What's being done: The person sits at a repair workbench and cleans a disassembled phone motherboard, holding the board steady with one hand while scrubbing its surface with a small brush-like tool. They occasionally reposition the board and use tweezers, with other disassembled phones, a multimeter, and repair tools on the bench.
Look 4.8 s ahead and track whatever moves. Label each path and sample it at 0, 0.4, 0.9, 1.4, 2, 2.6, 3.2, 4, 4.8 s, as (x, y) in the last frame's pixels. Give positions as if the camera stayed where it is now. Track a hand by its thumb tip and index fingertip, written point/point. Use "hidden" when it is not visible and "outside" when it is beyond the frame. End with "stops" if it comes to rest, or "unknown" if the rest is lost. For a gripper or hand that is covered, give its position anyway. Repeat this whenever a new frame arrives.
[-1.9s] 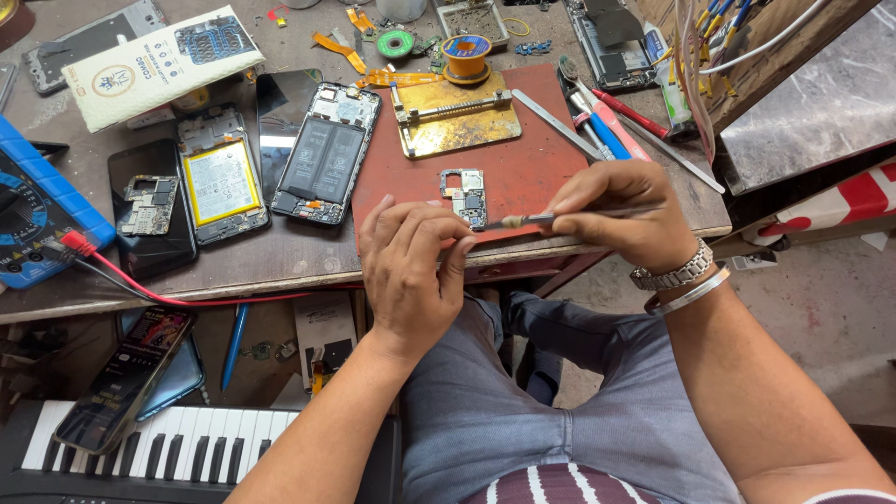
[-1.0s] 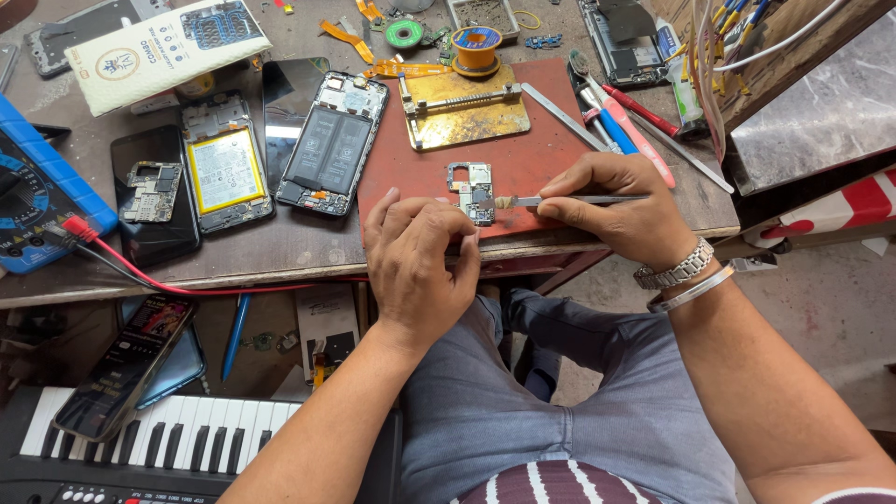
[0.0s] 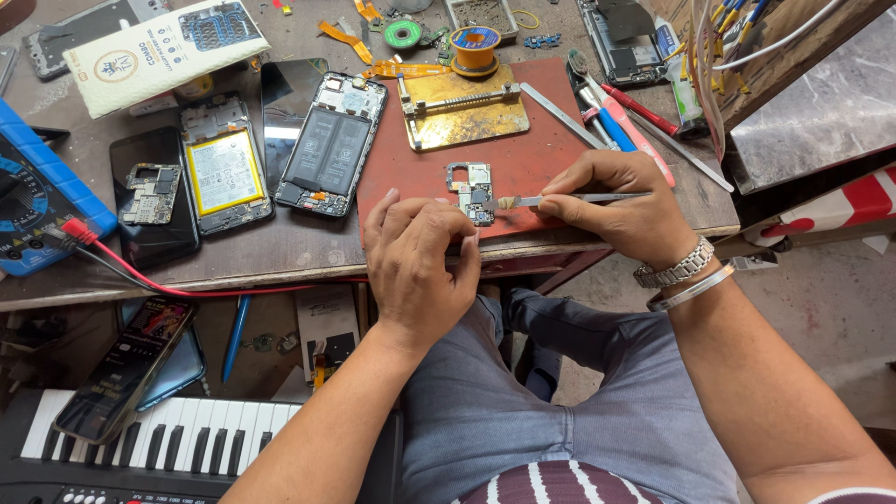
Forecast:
metal tweezers with taped-on scraper blade: (571, 199) (571, 200) (571, 199) (569, 199) (570, 200) (568, 212) (590, 198) (563, 237) (562, 238)
right hand: (552, 206)/(555, 199) (551, 208)/(553, 200) (552, 206)/(554, 200) (550, 206)/(552, 199) (551, 207)/(553, 200) (559, 226)/(561, 210) (576, 203)/(578, 192) (533, 235)/(535, 219) (533, 237)/(533, 220)

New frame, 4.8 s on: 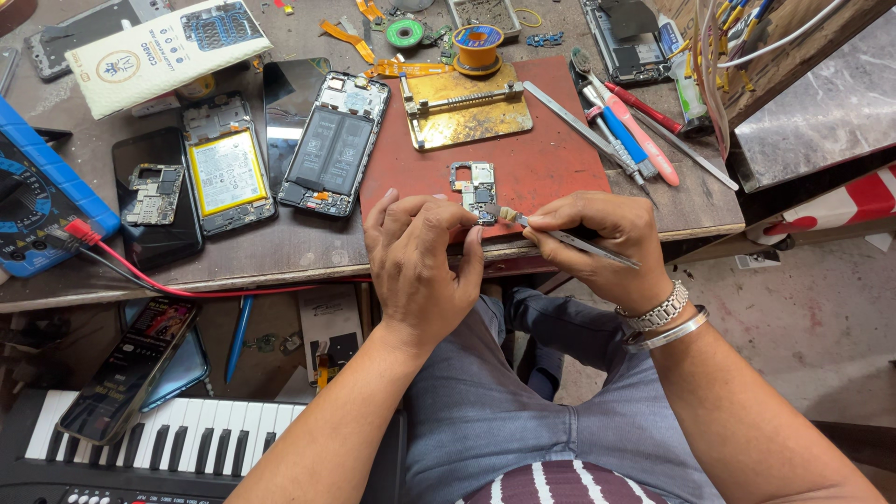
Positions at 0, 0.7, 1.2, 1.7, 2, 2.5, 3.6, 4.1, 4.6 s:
left hand: (476, 225)/(467, 216) (476, 225)/(467, 213) (476, 225)/(467, 213) (476, 225)/(468, 214) (476, 225)/(467, 213) (477, 225)/(469, 214) (483, 255)/(479, 251) (492, 250)/(479, 247) (489, 248)/(476, 250)

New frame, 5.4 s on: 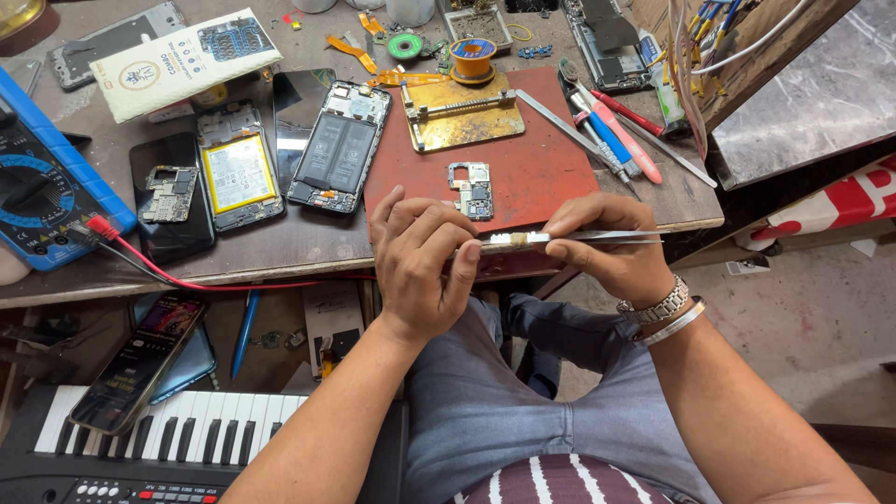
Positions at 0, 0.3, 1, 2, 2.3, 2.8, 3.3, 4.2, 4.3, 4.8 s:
metal tweezers with taped-on scraper blade: (568, 239) (576, 237) (573, 236) (586, 195) (556, 166) (541, 169) (552, 161) stops
left hand: (477, 239)/(472, 245) (495, 247)/(479, 229) (485, 243)/(478, 234) (487, 226)/(452, 184) (493, 226)/(447, 176) (499, 216)/(447, 158) (475, 221)/(455, 160) (473, 212)/(457, 162) (474, 213)/(455, 163) (456, 211)/(455, 166)
right hand: (554, 251)/(562, 233) (554, 248)/(569, 234) (556, 245)/(565, 229) (597, 219)/(583, 169) (578, 179)/(556, 157) (548, 180)/(537, 160) (558, 169)/(549, 149) (562, 171)/(553, 154) stops

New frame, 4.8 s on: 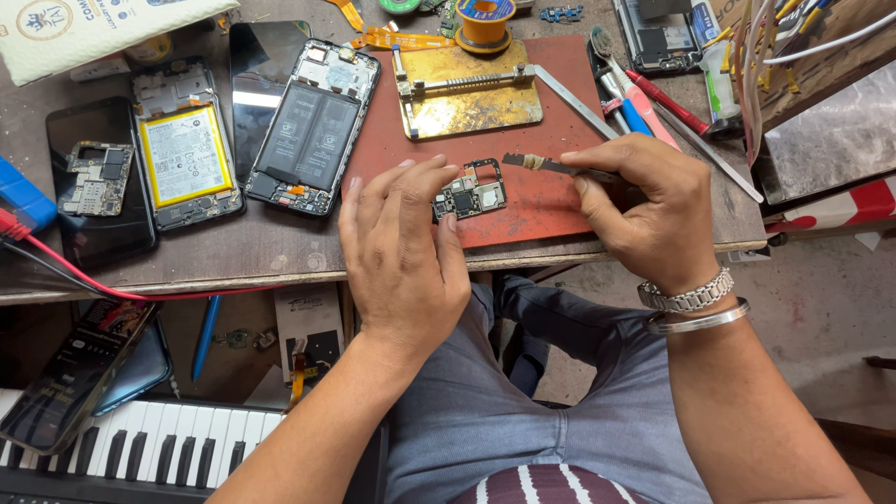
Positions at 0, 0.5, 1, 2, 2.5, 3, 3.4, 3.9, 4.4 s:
metal tweezers with taped-on scraper blade: (574, 171) (567, 183) (568, 182) (564, 191) (568, 197) (579, 155) (579, 161) (572, 153) (568, 145)
right hand: (583, 178)/(572, 159) (579, 187)/(566, 170) (574, 187)/(562, 168) (576, 195)/(560, 175) (574, 197)/(556, 177) (590, 161)/(586, 146) (581, 166)/(580, 153) (578, 167)/(575, 144) (571, 165)/(565, 133)

